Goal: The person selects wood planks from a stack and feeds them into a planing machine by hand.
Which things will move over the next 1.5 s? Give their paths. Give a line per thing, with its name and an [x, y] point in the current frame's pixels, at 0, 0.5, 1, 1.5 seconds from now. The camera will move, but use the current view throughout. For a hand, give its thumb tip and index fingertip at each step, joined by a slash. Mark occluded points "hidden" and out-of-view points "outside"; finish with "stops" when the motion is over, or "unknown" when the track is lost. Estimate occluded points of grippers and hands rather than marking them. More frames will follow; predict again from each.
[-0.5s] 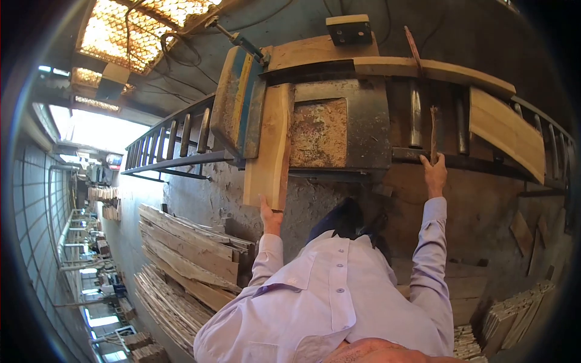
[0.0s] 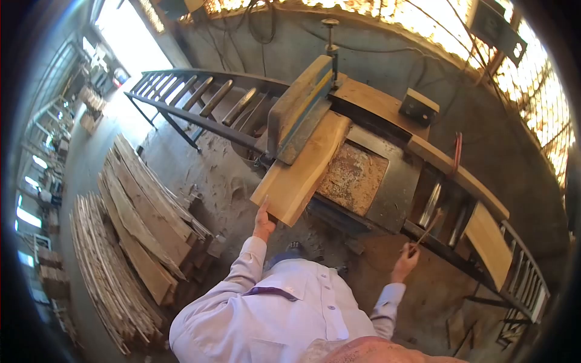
short live-edge wooden plank: [304, 169] [270, 172] [299, 184] [315, 181]
thin wooden stick: [425, 234] [361, 233] [364, 226] [354, 215]
left hand: [268, 197]/[274, 194] [241, 192]/[246, 188] [257, 206]/[263, 201] [269, 203]/[275, 198]
right hand: [407, 244]/[409, 245] [351, 253]/[361, 248] [345, 243]/[355, 241] [341, 229]/[345, 225]

